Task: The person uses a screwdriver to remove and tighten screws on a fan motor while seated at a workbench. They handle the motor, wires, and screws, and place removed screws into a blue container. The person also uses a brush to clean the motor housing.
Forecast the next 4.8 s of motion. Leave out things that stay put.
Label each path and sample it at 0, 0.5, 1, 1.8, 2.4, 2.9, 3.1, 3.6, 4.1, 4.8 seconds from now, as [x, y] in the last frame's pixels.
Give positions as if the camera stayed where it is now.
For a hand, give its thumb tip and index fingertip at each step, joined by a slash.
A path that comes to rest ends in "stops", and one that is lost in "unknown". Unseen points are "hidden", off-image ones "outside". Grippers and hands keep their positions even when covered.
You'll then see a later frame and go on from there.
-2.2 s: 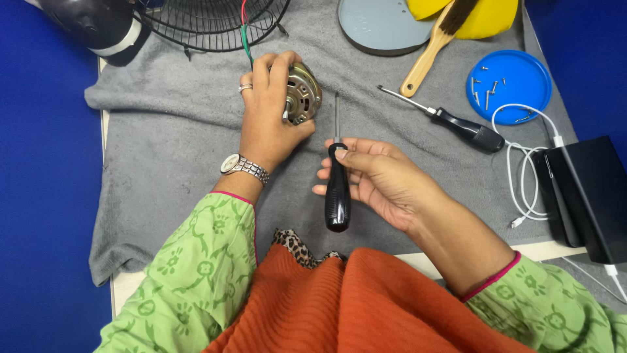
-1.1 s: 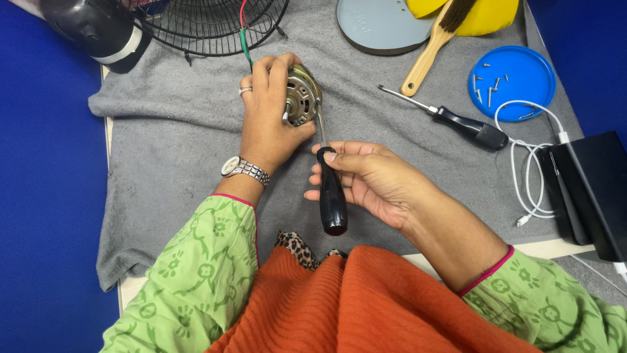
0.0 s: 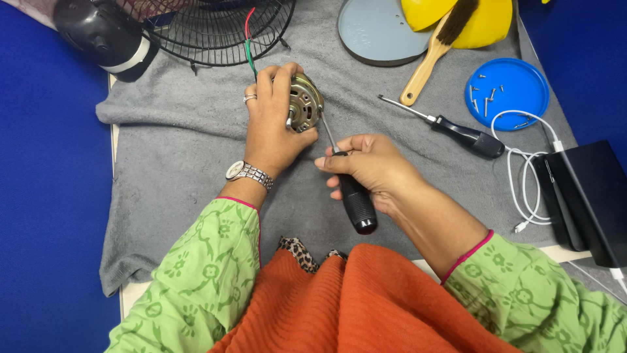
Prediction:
brass-coloured fan motor with wires: [300, 104] [301, 105] [299, 104] [276, 98] [289, 125] [302, 116] [310, 118] [320, 121] [323, 110] [317, 121]
black-handled screwdriver: [345, 171] [333, 163] [348, 153] [381, 139] [353, 135] [356, 130] [358, 132] [355, 136] [369, 140] [358, 136]
left hand: [312, 135]/[299, 68] [315, 135]/[301, 69] [316, 136]/[299, 66] [303, 117]/[265, 63] [288, 131]/[276, 84] [301, 107]/[299, 85] [319, 117]/[314, 93] [316, 116]/[318, 94] [347, 126]/[351, 98] [314, 119]/[321, 106]
right hand: [318, 162]/[325, 157] [327, 139]/[321, 147] [343, 125]/[321, 140] [353, 128]/[349, 124] [320, 123]/[322, 99] [323, 126]/[330, 102] [320, 126]/[329, 104] [319, 127]/[333, 128] [345, 139]/[343, 139] [334, 123]/[341, 103]

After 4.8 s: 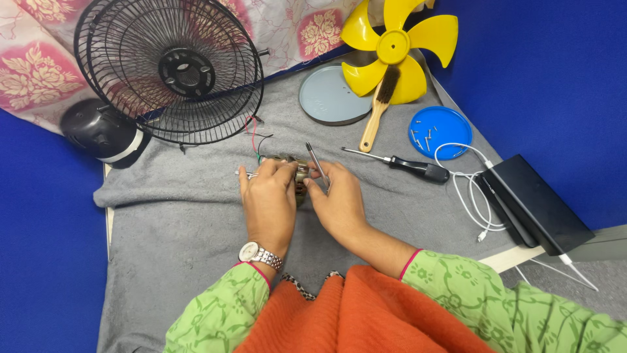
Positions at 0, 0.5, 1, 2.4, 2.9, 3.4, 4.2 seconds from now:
brass-coloured fan motor with wires: [293, 179] [288, 183] [280, 186] [273, 191] stops
black-handled screwdriver: [329, 186] [316, 180] [308, 175] [293, 176] [298, 174] [300, 180] [301, 179]
left hand: [291, 178]/[295, 168] [282, 174]/[287, 165] [273, 181]/[275, 170] [268, 185]/[270, 174] [266, 183]/[269, 172] [269, 177]/[268, 169] [269, 176]/[270, 170]
right hand: [307, 179]/[311, 162] [294, 181]/[293, 164] [288, 178]/[290, 169] [282, 179]/[284, 172] stops

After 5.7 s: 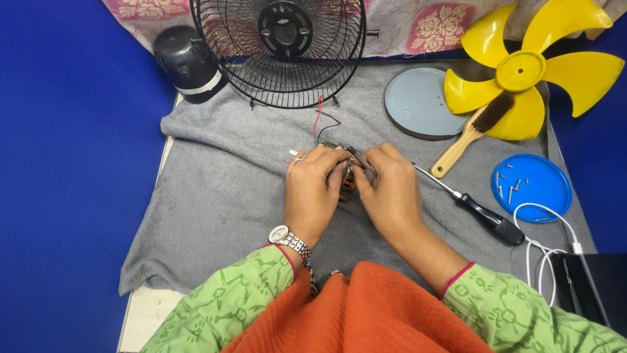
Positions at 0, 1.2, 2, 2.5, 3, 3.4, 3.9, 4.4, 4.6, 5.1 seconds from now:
black-handled screwdriver: [372, 174] [371, 171] [371, 169] [370, 169] [370, 169] [366, 162] [364, 171] [364, 171] [367, 167] [365, 172]
right hand: [357, 169]/[366, 166] [356, 166]/[364, 161] [355, 163]/[359, 155] [356, 164]/[364, 159] [357, 165]/[360, 160] [357, 166]/[363, 162] [360, 170]/[360, 167] [358, 170]/[358, 165] [356, 166]/[365, 163] [360, 170]/[359, 165]

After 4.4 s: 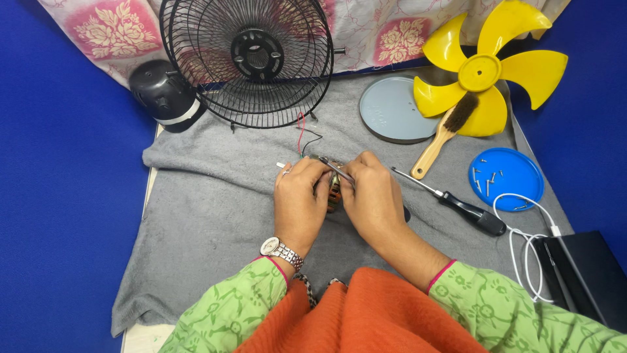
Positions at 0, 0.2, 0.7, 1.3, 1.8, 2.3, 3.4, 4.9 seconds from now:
brass-coloured fan motor with wires: [331, 185] [331, 186] [332, 186] [331, 185] [332, 186] [331, 185] [328, 186] [319, 189]
black-handled screwdriver: [351, 180] [353, 176] [351, 181] [354, 176] [355, 180] [355, 175] [375, 185] [375, 219]
left hand: [328, 172]/[329, 170] [328, 173]/[332, 166] [327, 173]/[330, 170] [327, 172]/[331, 167] [328, 173]/[332, 167] [328, 173]/[332, 167] [328, 174]/[331, 168] [314, 165]/[320, 160]
right hand: [344, 180]/[344, 175] [342, 177]/[351, 172] [346, 179]/[345, 174] [344, 177]/[346, 171] [344, 176]/[348, 173] [344, 175]/[347, 165] [356, 183]/[361, 179] [357, 219]/[352, 181]

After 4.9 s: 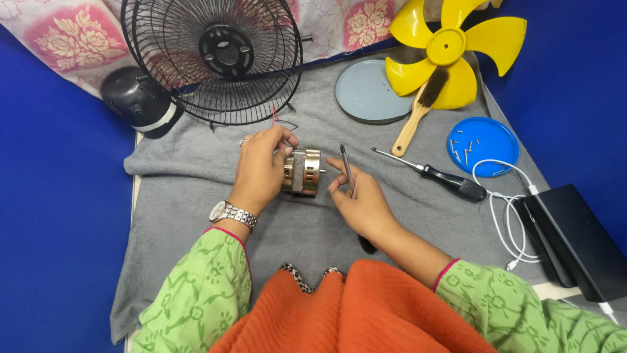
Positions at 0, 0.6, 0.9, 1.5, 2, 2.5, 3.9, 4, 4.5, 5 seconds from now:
brass-coloured fan motor with wires: [298, 172] [300, 170] [302, 172] [283, 154] stops
black-handled screwdriver: [354, 194] [339, 201] [337, 206] [366, 208] [349, 166] [394, 175] [492, 205] [497, 202] [505, 200] [487, 192]
long silver bolt: hidden hidden [301, 141] [305, 178] [311, 177] [351, 164] [475, 131] [474, 131] [480, 139] hidden
left hand: [286, 148]/[291, 142] [266, 148]/[271, 138] [287, 151]/[293, 139] [296, 185]/[298, 177] [304, 183]/[306, 177] [351, 170]/[347, 166] [472, 136]/[465, 134] [471, 136]/[464, 133] [473, 135]/[481, 132] [449, 138]/[460, 129]
right hand: [336, 196]/[327, 159] [327, 204]/[322, 155] [324, 205]/[320, 156] [356, 208]/[351, 194] [335, 166]/[336, 163] [357, 168]/[359, 167] [484, 187]/[467, 179] [488, 184]/[470, 177] [494, 182]/[478, 174] [477, 175]/[460, 168]

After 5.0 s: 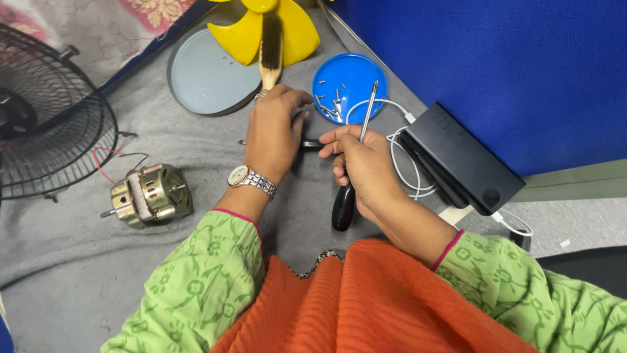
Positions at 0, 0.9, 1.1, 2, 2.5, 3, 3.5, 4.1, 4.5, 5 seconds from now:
brass-coloured fan motor with wires: [150, 196] [156, 191] [156, 192] [169, 206] [173, 208] [161, 199] [168, 204] [175, 205] [167, 194] [158, 122]
black-handled screwdriver: [358, 155] [250, 195] [239, 199] [207, 214] [208, 212] [205, 205] [206, 206] [218, 215] [217, 214] [242, 171]
left hand: [303, 114]/[309, 101] [148, 194]/[99, 173] [156, 200]/[107, 178] [153, 215]/[117, 214] [168, 222]/[122, 212] [163, 227]/[98, 196] [165, 235]/[121, 208] [151, 234]/[124, 212] [140, 223]/[110, 199] [134, 182]/[21, 122]
right hand: [342, 142]/[326, 142] [226, 195]/[218, 181] [213, 198]/[208, 182] [164, 210]/[181, 211] [161, 208]/[184, 210] [165, 212]/[177, 201] [164, 222]/[164, 184] [168, 222]/[183, 209] [167, 218]/[172, 185] [173, 123]/[190, 139]

